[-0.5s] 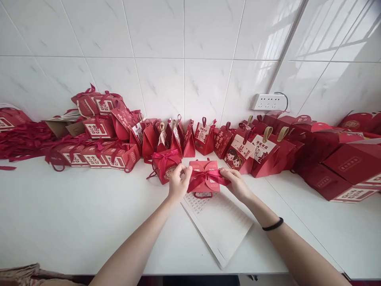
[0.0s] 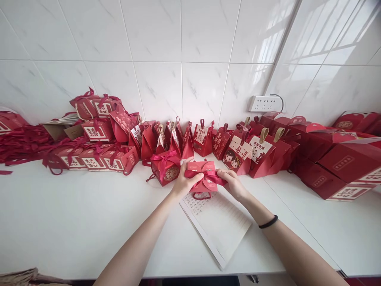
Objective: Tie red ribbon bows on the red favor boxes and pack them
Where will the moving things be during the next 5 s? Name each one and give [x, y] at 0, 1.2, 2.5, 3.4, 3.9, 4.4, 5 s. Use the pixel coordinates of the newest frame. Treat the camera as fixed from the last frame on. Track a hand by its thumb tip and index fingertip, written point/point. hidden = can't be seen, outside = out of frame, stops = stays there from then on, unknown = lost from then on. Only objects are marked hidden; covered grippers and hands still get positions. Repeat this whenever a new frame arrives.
left hand: [201, 173]/[193, 160] [206, 177]/[194, 165] [202, 172]/[190, 163] [193, 169]/[193, 178] [191, 168]/[194, 173] [191, 170]/[192, 177] [200, 175]/[192, 164]
right hand: [218, 169]/[221, 177] [190, 203]/[188, 201] [216, 168]/[219, 178] [217, 168]/[223, 178] [219, 169]/[223, 178] [219, 170]/[223, 179] [217, 169]/[219, 179]

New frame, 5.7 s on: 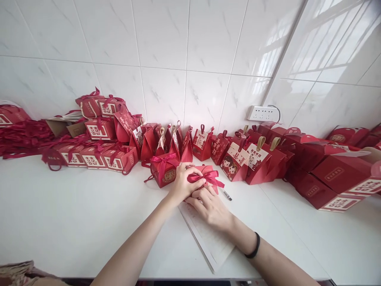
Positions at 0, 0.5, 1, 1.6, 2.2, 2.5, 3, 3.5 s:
left hand: [203, 179]/[202, 177] [202, 180]/[202, 178] [203, 179]/[202, 179] [202, 178]/[202, 178] [204, 180]/[204, 177] [191, 172]/[187, 175] [186, 171]/[186, 180] [187, 170]/[184, 181]
right hand: [196, 199]/[186, 199] [195, 201]/[186, 203] [191, 210]/[190, 209] [214, 188]/[222, 191] [216, 168]/[218, 178] [214, 170]/[218, 179] [216, 171]/[219, 180] [220, 173]/[215, 168]

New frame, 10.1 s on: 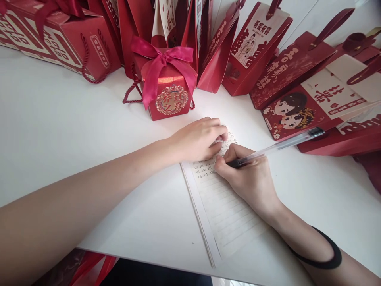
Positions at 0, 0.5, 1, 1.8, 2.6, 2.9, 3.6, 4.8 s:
red favor box with bow and white double-happiness panel: [74, 44] [74, 44] [74, 44] [74, 44] [63, 41] [42, 36] [257, 107] [245, 121]
clear pen with black grip: [273, 148] [275, 146] [260, 155] [244, 149] [244, 149] [244, 149] hidden hidden
left hand: [219, 143]/[223, 144] [219, 144]/[223, 144] [213, 142]/[220, 146] [42, 62]/outside [81, 56]/[22, 35] [75, 60]/outside [245, 141]/[230, 73] [237, 117]/[228, 117]
right hand: [220, 158]/[232, 171] [223, 155]/[238, 168] [254, 130]/[241, 130] [257, 138]/[246, 137] [251, 136]/[238, 137] [253, 137]/[239, 137] [341, 122]/[277, 105] [294, 115]/[268, 107]

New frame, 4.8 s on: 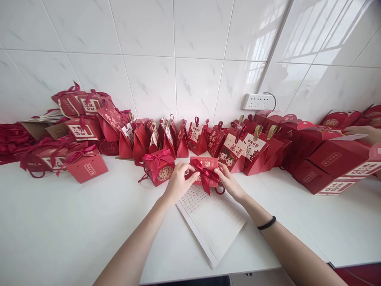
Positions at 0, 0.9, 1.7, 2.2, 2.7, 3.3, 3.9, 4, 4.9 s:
left hand: [197, 173]/[194, 174] [206, 179]/[202, 183] [197, 169]/[195, 170] [195, 168]/[191, 176] [194, 171]/[190, 177] [194, 171]/[189, 179] [192, 167]/[188, 175] stops
right hand: [215, 167]/[212, 162] [217, 174]/[218, 167] [217, 169]/[213, 175] [219, 166]/[212, 170] [219, 167]/[213, 171] [219, 168]/[213, 172] [219, 165]/[220, 177] stops

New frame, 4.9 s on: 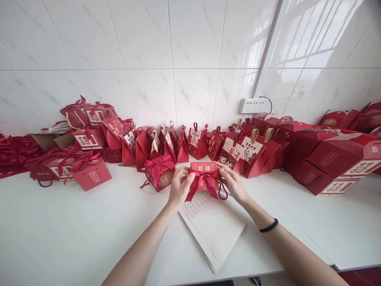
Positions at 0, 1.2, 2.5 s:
red favor box with bow and white double-happiness panel: [204, 176] [203, 177] [195, 165]
left hand: [192, 172]/[191, 180] [191, 173]/[190, 175] [190, 160]/[188, 155]
right hand: [220, 169]/[220, 178] [207, 192]/[215, 159] [217, 173]/[217, 171]

